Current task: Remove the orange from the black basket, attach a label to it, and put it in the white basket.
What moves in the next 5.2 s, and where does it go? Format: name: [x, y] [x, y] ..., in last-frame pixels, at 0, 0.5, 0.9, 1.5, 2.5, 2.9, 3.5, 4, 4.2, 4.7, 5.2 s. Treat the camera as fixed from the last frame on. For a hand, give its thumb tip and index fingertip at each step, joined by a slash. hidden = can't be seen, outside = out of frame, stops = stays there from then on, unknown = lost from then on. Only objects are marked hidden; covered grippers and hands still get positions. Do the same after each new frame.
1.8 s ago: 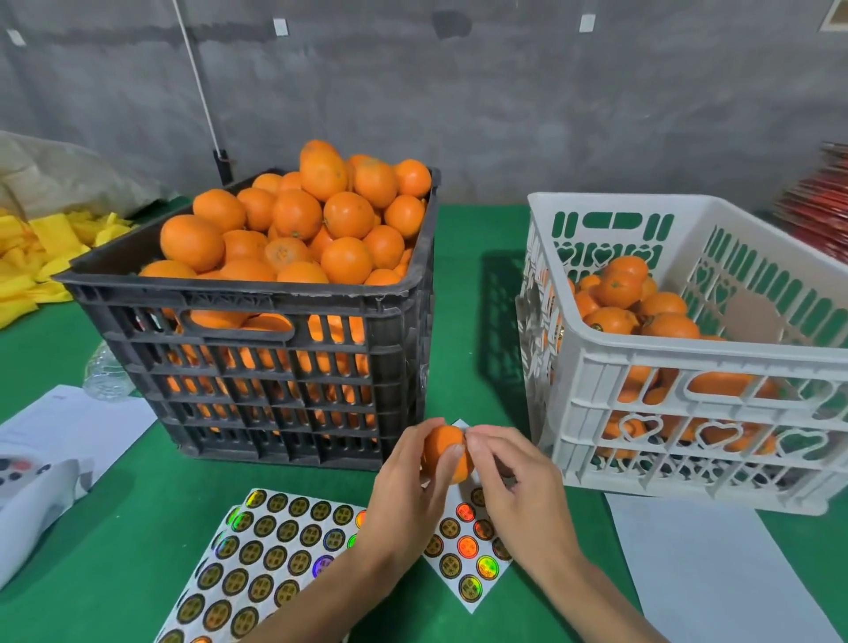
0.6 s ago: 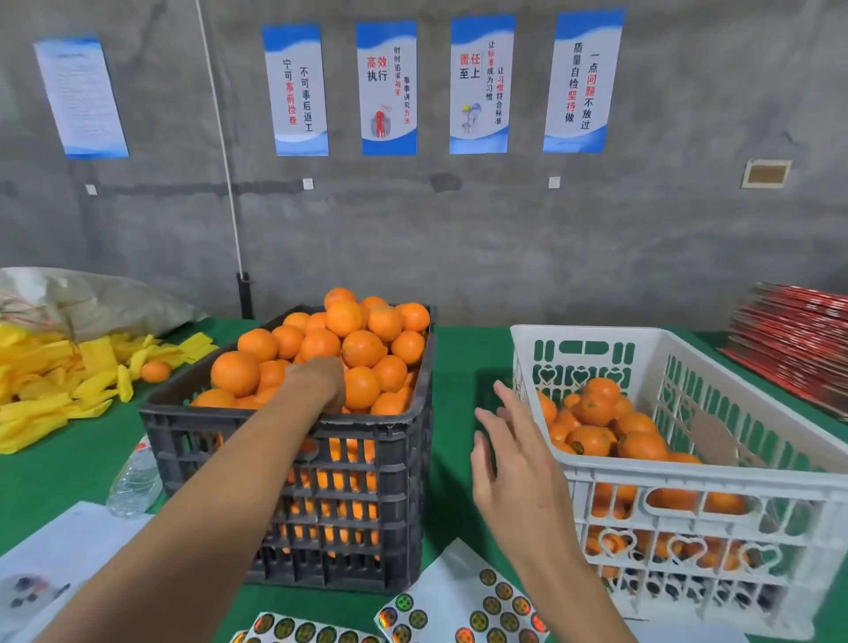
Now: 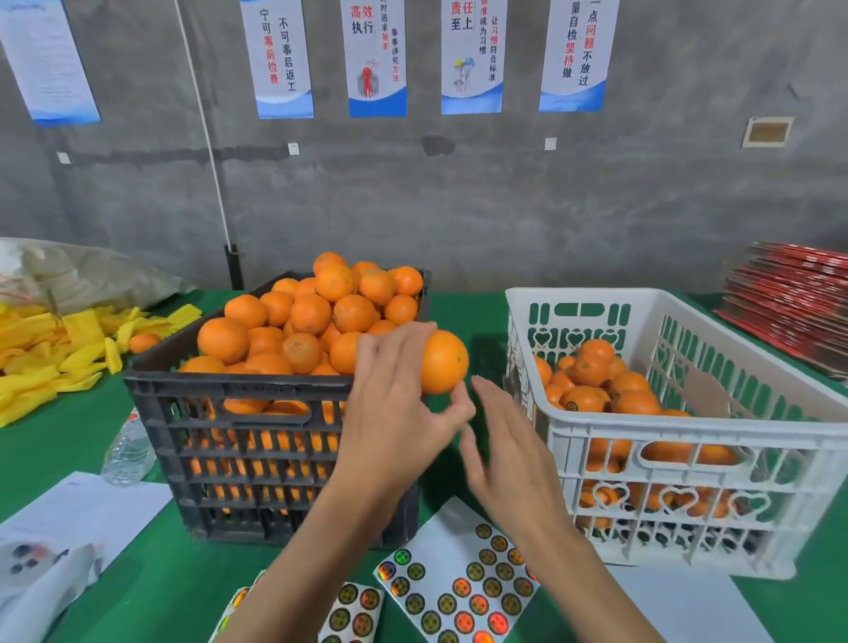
orange: [440, 362] [457, 525] [448, 529] [445, 531] [441, 529] [457, 449] [496, 367] [575, 332] [589, 334] hidden hidden
round holographic label: hidden hidden hidden hidden [474, 508] [487, 457] [510, 359] [586, 320] [590, 320] hidden hidden
left hand: [453, 384]/[431, 329] [481, 531]/[455, 528] [471, 536]/[441, 506] [466, 531]/[435, 506] [460, 527]/[436, 517] [465, 441]/[474, 452] [501, 352]/[481, 360] [546, 321]/[568, 329] [534, 325]/[540, 320] [378, 292]/[376, 264] [344, 283]/[349, 256]
right hand: [467, 430]/[472, 384] [482, 537]/[480, 528] [475, 528]/[480, 525] [476, 519]/[485, 529] [483, 505]/[476, 516] [470, 484]/[474, 438] [490, 426]/[517, 352] [559, 366]/[574, 319] [563, 391]/[575, 320] [426, 333]/[436, 295] [401, 313]/[403, 282]

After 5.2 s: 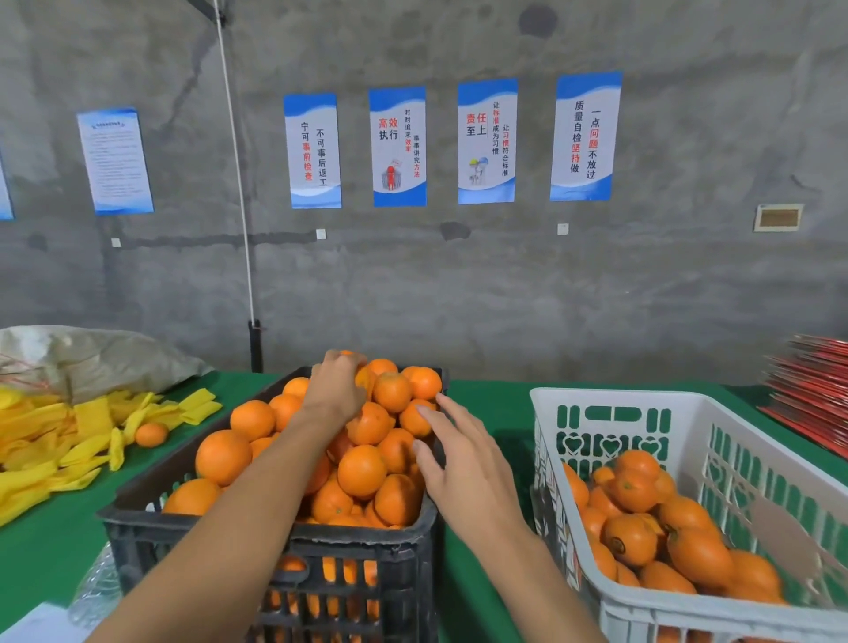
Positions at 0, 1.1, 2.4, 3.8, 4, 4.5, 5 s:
orange: [360, 379] outside outside outside outside outside [617, 452]
round holographic label: hidden hidden hidden outside outside [511, 634] [648, 428]
left hand: [357, 390]/[363, 360] outside outside outside outside outside/[463, 604] [584, 497]/[592, 414]
right hand: [416, 438]/[419, 399] outside outside outside outside outside/[511, 639] [604, 481]/[626, 408]

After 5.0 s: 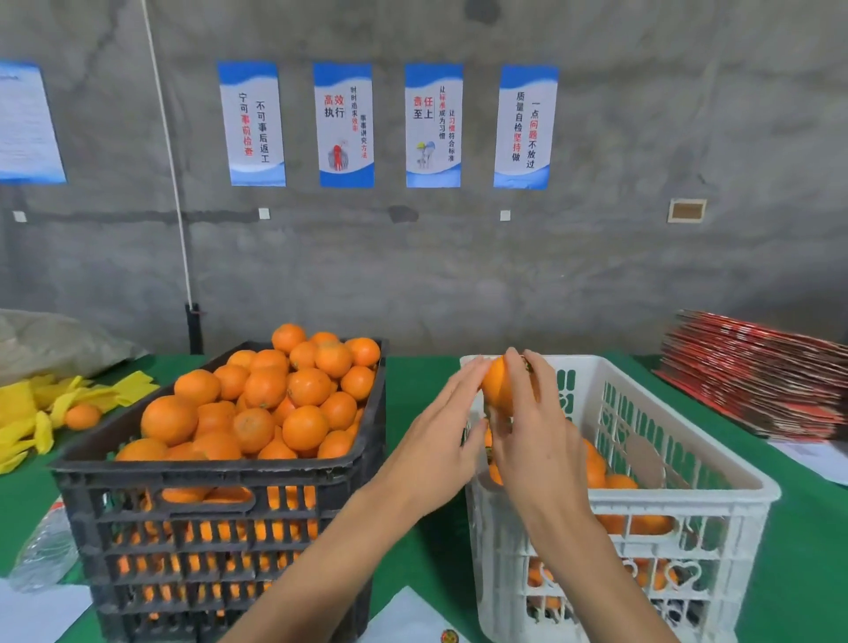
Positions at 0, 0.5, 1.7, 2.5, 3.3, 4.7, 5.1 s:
orange: [310, 387] hidden [421, 580] [400, 607] [398, 607] [403, 575] [420, 467]
partly used sticker sheet: [413, 623] [413, 623] [413, 623] [413, 623] outside [409, 611] [409, 611]
round holographic label: hidden hidden hidden hidden outside [427, 560] [430, 457]
left hand: [481, 421]/[487, 357] [330, 396]/[325, 361] [429, 610]/[424, 540] [409, 632]/[405, 569] [411, 631]/[403, 566] [424, 599]/[404, 532] [431, 491]/[407, 423]
right hand: [496, 408]/[512, 352] [396, 412]/[377, 383] [433, 600]/[429, 552] outside outside [433, 571]/[427, 559] [434, 458]/[435, 429]

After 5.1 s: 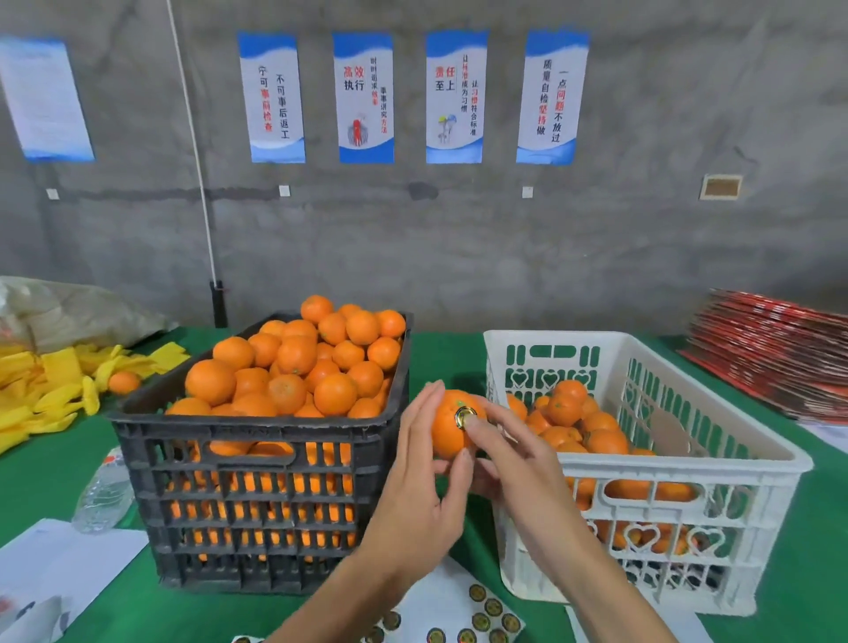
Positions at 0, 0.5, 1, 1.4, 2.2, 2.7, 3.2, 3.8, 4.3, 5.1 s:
orange: [456, 423] [549, 372] hidden hidden hidden hidden hidden hidden hidden hidden
orange: [335, 394] [335, 394] [338, 392] [340, 391] [458, 472] [432, 545] [431, 551] [432, 564] [427, 561] [426, 568]
partly used sticker sheet: [448, 610] [448, 610] [448, 610] [448, 610] [448, 610] [448, 610] [448, 610] outside outside [450, 601]
left hand: [464, 448]/[441, 384] [526, 388]/[524, 340] [384, 366]/[381, 350] [348, 409]/[352, 372] [470, 496]/[458, 430] [447, 567]/[427, 508] [446, 575]/[425, 517] [452, 590]/[428, 530] [447, 580]/[425, 528] [441, 583]/[421, 534]
right hand: [469, 416]/[468, 391] [531, 368]/[544, 348] [415, 352]/[406, 337] [369, 354]/[362, 343] [478, 468]/[478, 431] [451, 596]/[469, 584] [467, 588]/[474, 594] [456, 596]/[452, 586] [455, 611]/[458, 593] [461, 592]/[460, 607]

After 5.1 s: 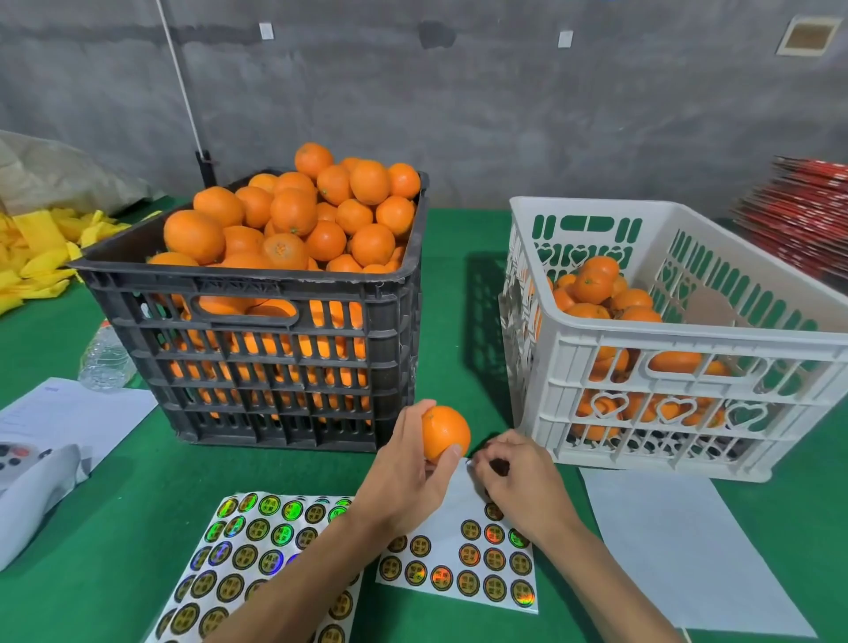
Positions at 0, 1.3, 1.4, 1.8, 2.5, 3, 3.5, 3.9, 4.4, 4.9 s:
large orange: [193, 236] [193, 236] [193, 236] [213, 227] [248, 211] [238, 230] [224, 212] [270, 258] [310, 230] [330, 207]
left hand: [459, 447]/[437, 403] [490, 228]/[500, 219] [456, 225]/[466, 217] [254, 200]/[228, 178] [286, 235]/[249, 201] [279, 240]/[223, 231] [250, 173]/[242, 207] [291, 200]/[250, 232] [322, 220]/[327, 226] [309, 223]/[290, 244]
right hand: [476, 456]/[475, 467] [577, 305]/[588, 228] [527, 290]/[536, 226] [289, 222]/[296, 183] [279, 226]/[288, 203] [297, 210]/[303, 193] [320, 220]/[317, 202] [318, 231]/[313, 228] [263, 243]/[312, 238] [309, 271]/[341, 261]

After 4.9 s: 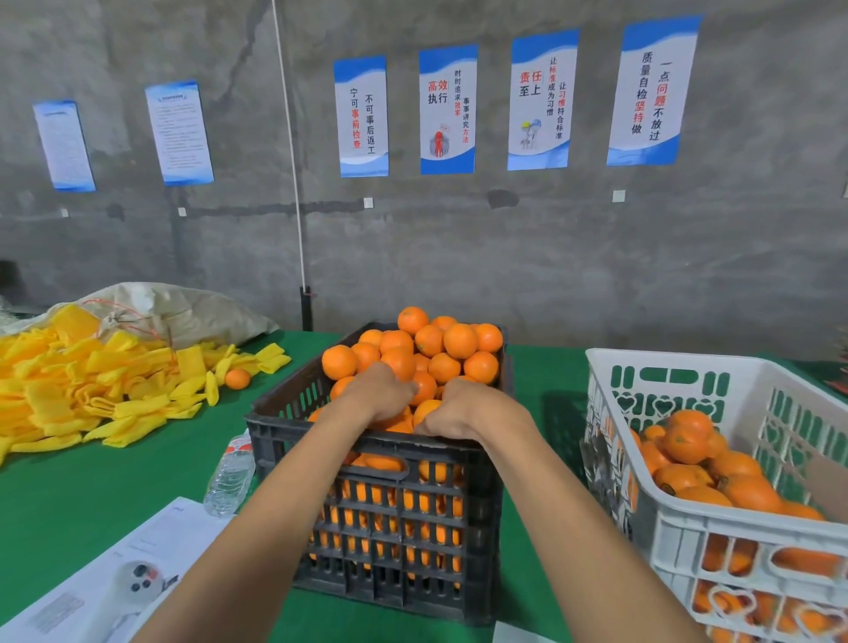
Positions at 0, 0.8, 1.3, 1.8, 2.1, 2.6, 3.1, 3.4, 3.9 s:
large orange: [444, 384] [493, 359] [593, 508] [551, 603] [555, 610] [552, 611] [582, 553] [667, 456] hidden
round holographic label: hidden hidden hidden hidden hidden outside [590, 544] [632, 444] hidden
left hand: [415, 383]/[399, 401] [492, 347]/[487, 334] [594, 528]/[559, 448] [561, 625]/[531, 568] [564, 635]/[539, 574] [564, 641]/[537, 574] [588, 581]/[550, 503] [628, 477]/[597, 396] [498, 393]/[488, 397]
right hand: [418, 430]/[445, 423] [469, 376]/[508, 326] [553, 531]/[598, 454] outside outside outside [593, 550]/[605, 499] [637, 452]/[648, 409] [673, 439]/[652, 408]

